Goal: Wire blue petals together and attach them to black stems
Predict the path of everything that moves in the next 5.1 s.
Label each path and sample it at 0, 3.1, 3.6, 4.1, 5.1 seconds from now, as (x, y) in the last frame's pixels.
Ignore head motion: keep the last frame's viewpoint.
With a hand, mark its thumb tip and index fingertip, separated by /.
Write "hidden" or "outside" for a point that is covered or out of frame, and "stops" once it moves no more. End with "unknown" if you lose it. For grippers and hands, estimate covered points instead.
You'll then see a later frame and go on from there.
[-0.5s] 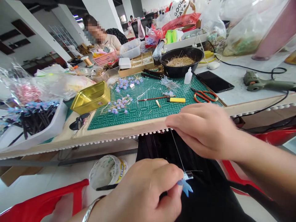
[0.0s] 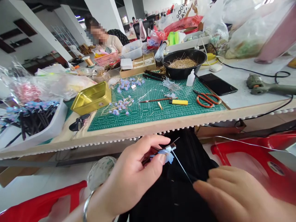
black stem with blue flowers: (167, 154) (174, 166) (183, 187) (173, 166) (172, 163)
light blue thread: (182, 167) hidden (192, 167) (187, 164) (178, 160)
left hand: (162, 156)/(170, 145) (163, 169)/(171, 167) (171, 189)/(180, 194) (162, 168)/(173, 166) (162, 167)/(171, 158)

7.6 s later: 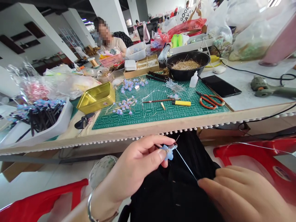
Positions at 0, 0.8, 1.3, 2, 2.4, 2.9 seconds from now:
black stem with blue flowers: (168, 152) (170, 149) (169, 152) (179, 160) (183, 160) (179, 154)
light blue thread: (187, 165) (180, 147) (179, 149) (224, 136) (226, 132) (223, 132)
left hand: (162, 152)/(173, 142) (170, 146)/(177, 142) (169, 149)/(172, 149) (169, 144)/(182, 148) (182, 157)/(178, 152) (179, 158)/(177, 149)
right hand: (211, 194)/(203, 195) (186, 153)/(181, 154) (182, 148)/(185, 156) (185, 148)/(183, 150) (186, 149)/(187, 155) (185, 150)/(188, 154)

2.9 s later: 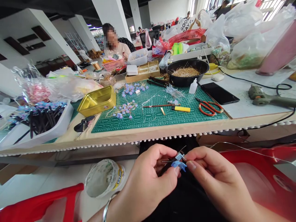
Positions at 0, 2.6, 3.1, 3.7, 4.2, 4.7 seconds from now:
black stem with blue flowers: (178, 163) (116, 143) (100, 152) (118, 150) (160, 154) (165, 155)
red-handled scissors: (209, 107) (165, 164) (147, 160) (204, 115) (211, 111) (211, 111)
light blue thread: (220, 143) (146, 137) (126, 145) (141, 157) (173, 159) (173, 161)
left hand: (178, 167)/(176, 157) (124, 137)/(116, 129) (111, 143)/(100, 138) (127, 145)/(123, 138) (170, 154)/(164, 146) (172, 154)/(166, 146)
right hand: (183, 159)/(187, 163) (172, 165)/(154, 171) (158, 152)/(144, 174) (194, 118)/(198, 115) (173, 143)/(174, 148) (175, 152)/(176, 156)

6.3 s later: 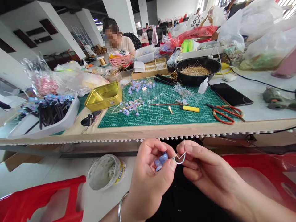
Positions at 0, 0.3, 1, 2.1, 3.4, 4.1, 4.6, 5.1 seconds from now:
black stem with blue flowers: (163, 160) (163, 158) (168, 160) (169, 157) (164, 155) (181, 141) (188, 135) (177, 126)
red-handled scissors: (226, 113) (226, 113) (226, 113) (226, 113) (226, 113) (226, 113) (226, 113) (219, 112)
light blue thread: (181, 162) (183, 173) (187, 165) (173, 150) hidden hidden hidden hidden
left hand: (171, 158)/(164, 152) (172, 156)/(165, 151) (178, 157)/(171, 152) (170, 143)/(168, 140) (164, 143)/(162, 141) (188, 135)/(190, 131) (189, 137)/(190, 138) (175, 123)/(177, 127)
right hand: (184, 146)/(183, 154) (182, 166)/(187, 176) (188, 141)/(190, 150) (178, 158)/(180, 169) (209, 138)/(205, 140) (189, 137)/(186, 139) (194, 133)/(193, 135) (222, 112)/(219, 110)

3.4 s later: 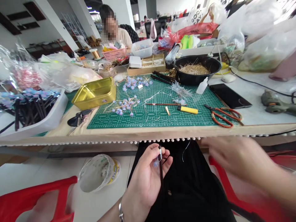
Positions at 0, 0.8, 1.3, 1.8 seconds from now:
black stem with blue flowers: (160, 162) (179, 148) (186, 141) (174, 129)
left hand: (159, 149)/(158, 146) (187, 142)/(189, 136) (187, 144)/(189, 144) (172, 126)/(174, 131)
right hand: (207, 143)/(203, 144) (188, 144)/(184, 146) (193, 139)/(192, 140) (221, 114)/(218, 112)

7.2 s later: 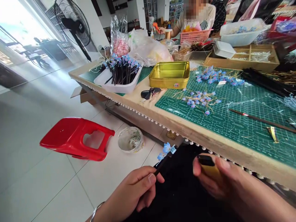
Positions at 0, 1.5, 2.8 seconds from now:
black stem with blue flowers: (166, 152) (170, 160) (175, 164)
yellow lighter: (210, 170) (193, 181) (201, 181)
left hand: (156, 171)/(162, 184) (160, 181)/(164, 192) (157, 179)/(160, 178)
right hand: (212, 158)/(198, 177) (186, 158)/(192, 194) (192, 163)/(199, 192)

